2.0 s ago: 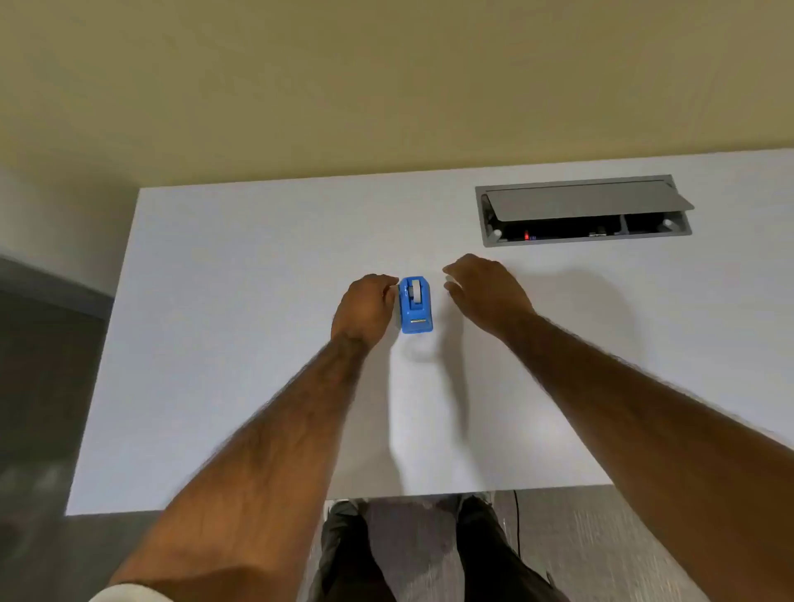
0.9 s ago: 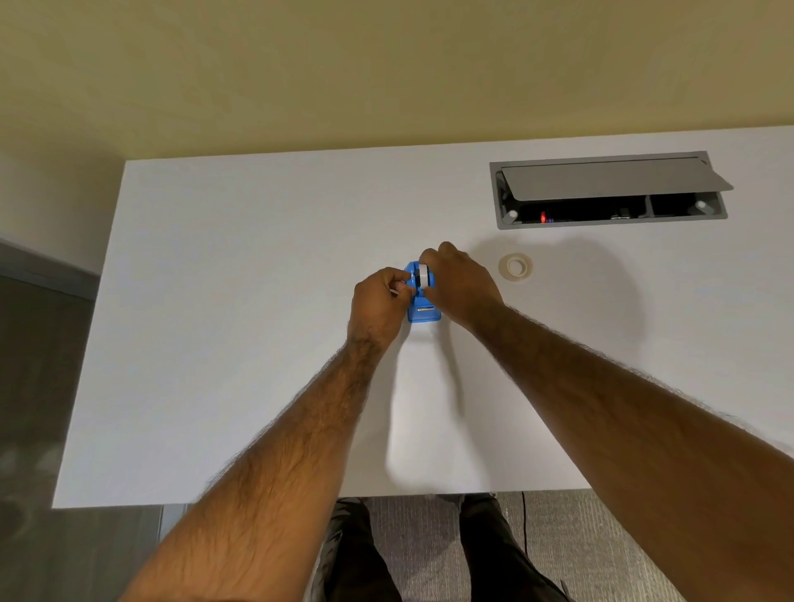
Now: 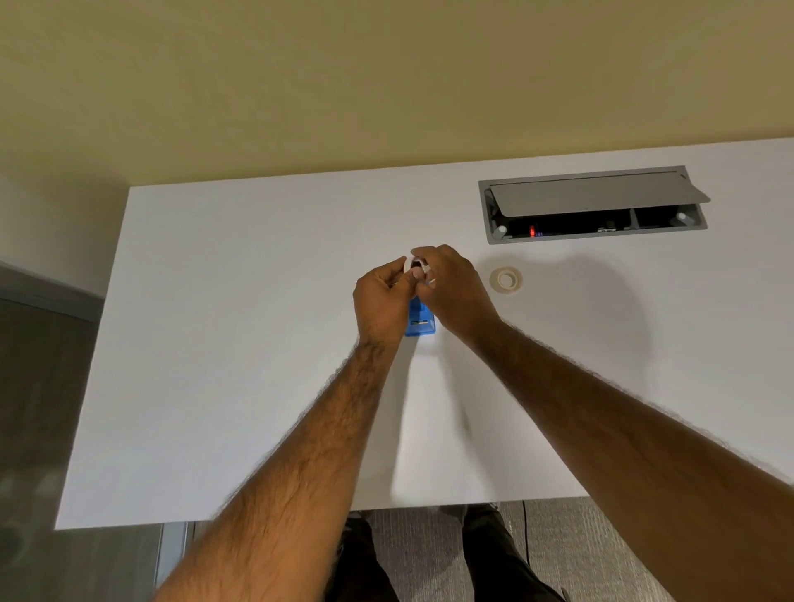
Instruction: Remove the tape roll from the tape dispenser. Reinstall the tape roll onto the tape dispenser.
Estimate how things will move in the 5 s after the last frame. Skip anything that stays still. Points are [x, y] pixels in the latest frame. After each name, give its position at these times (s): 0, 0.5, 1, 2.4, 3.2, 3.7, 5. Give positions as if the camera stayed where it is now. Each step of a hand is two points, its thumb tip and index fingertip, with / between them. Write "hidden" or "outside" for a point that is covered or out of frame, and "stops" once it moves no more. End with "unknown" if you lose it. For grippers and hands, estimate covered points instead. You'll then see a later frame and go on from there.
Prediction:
thin white tape roll: [416, 266] [413, 259] [407, 253] [410, 229] stops
thick beige tape roll: [506, 279] [506, 279] [506, 279] [506, 279] [506, 279] [506, 279] [419, 253]
black dispenser spindle: [417, 264] [416, 262] [420, 256] [456, 266] [412, 273] [399, 270] [406, 250]
left hand: [417, 267]/[421, 266] [402, 260]/[409, 253] [405, 257]/[414, 250] [402, 224]/[403, 212] [411, 279]/[417, 268] [394, 281]/[395, 263] [405, 263]/[405, 247]
right hand: [415, 274]/[418, 252] [415, 261]/[418, 254] [423, 254]/[419, 254] [452, 269]/[455, 258] [426, 266]/[426, 271] [513, 287]/[507, 260] [420, 263]/[419, 232]

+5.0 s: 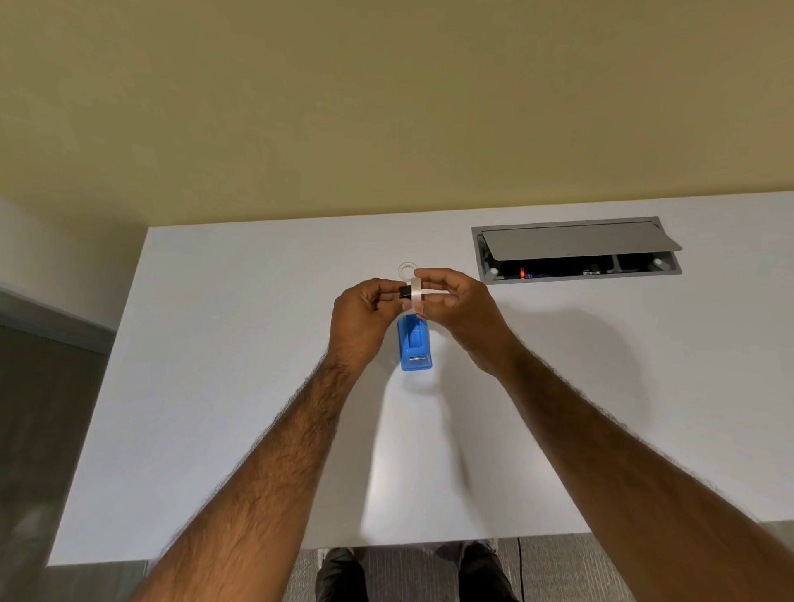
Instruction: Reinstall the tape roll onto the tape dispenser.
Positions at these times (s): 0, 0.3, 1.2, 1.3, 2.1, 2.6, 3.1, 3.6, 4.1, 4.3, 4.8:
thick beige tape roll: [417, 294] [414, 296] [415, 305] [414, 306] [418, 319] [413, 324] stops
black dispenser spindle: [406, 292] [406, 295] [407, 304] [407, 303] [414, 317] [419, 325] [411, 328] [410, 326] [409, 328] [409, 329] hidden
left hand: [405, 303]/[405, 288] [404, 304]/[407, 288] [403, 314]/[408, 301] [401, 312]/[407, 301] [401, 335]/[400, 316] [405, 335]/[400, 319] [405, 337]/[398, 321] [418, 332]/[406, 313] [415, 337]/[412, 318] stops
right hand: [418, 303]/[418, 275] [415, 306]/[416, 278] [414, 322]/[414, 293] [415, 320]/[413, 292] [419, 330]/[417, 309] [413, 337]/[414, 311] [417, 340]/[415, 316] [422, 323]/[420, 319] [418, 313]/[419, 319] stops

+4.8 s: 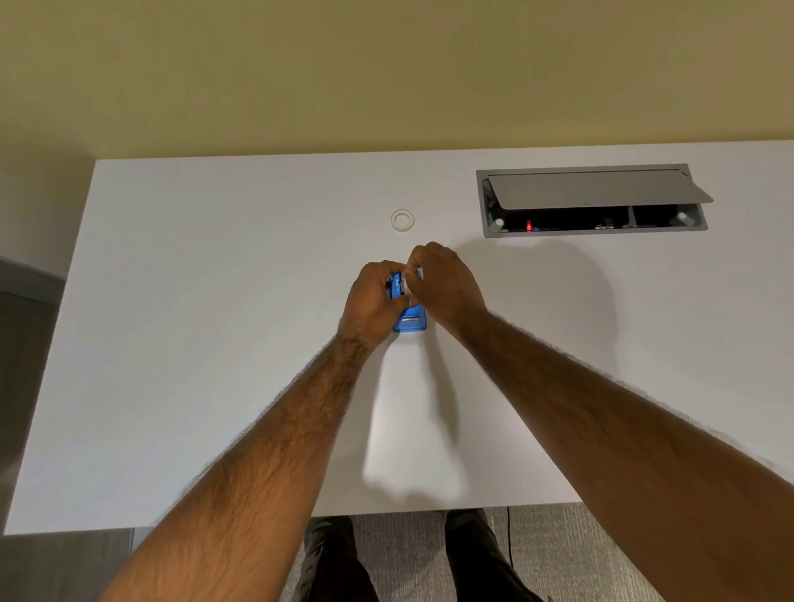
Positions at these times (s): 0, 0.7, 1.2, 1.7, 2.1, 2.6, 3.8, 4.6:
right hand: [412, 266]/[417, 273] [411, 270]/[416, 274] [413, 268]/[414, 271] [419, 313]/[412, 285] [416, 296]/[414, 281] [415, 290]/[412, 275] [433, 318]/[415, 283] [419, 312]/[414, 290]

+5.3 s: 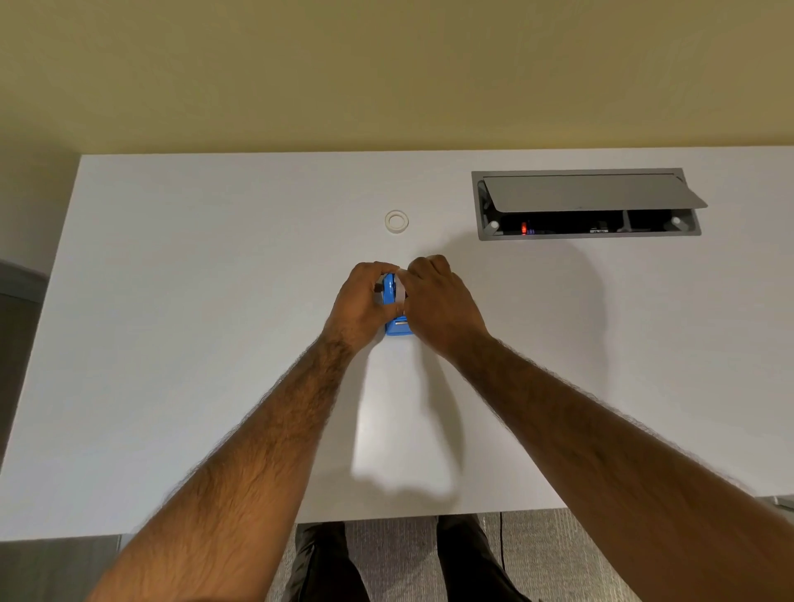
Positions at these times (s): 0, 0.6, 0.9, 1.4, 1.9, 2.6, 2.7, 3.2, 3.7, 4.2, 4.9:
right hand: [412, 300]/[408, 285] [410, 305]/[408, 285] [408, 293]/[410, 286] [401, 266]/[407, 270] [404, 271]/[410, 273] [406, 275]/[408, 275] [405, 275]/[409, 275] [404, 273]/[408, 273] [404, 270]/[407, 272] [410, 312]/[411, 297] [413, 317]/[406, 289]

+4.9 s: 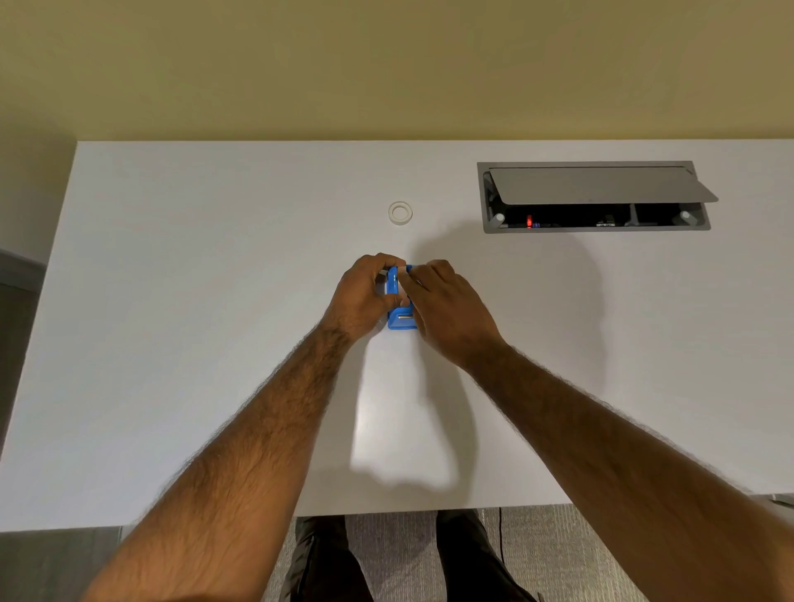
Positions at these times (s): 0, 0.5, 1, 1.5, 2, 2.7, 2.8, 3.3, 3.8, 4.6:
left hand: [405, 301]/[402, 270] [404, 301]/[401, 270] [409, 302]/[403, 273] [408, 304]/[403, 272] [407, 291]/[404, 267] [399, 289]/[404, 266] [400, 285]/[402, 267] [393, 286]/[400, 276] [394, 285]/[402, 279] [394, 275]/[396, 275]
right hand: [417, 311]/[410, 282] [413, 294]/[409, 276] [407, 268]/[414, 272] [416, 269]/[417, 268] [409, 273]/[415, 266] [403, 292]/[411, 274] [400, 290]/[410, 275] [404, 289]/[405, 265] [401, 287]/[408, 275] [403, 286]/[406, 283]

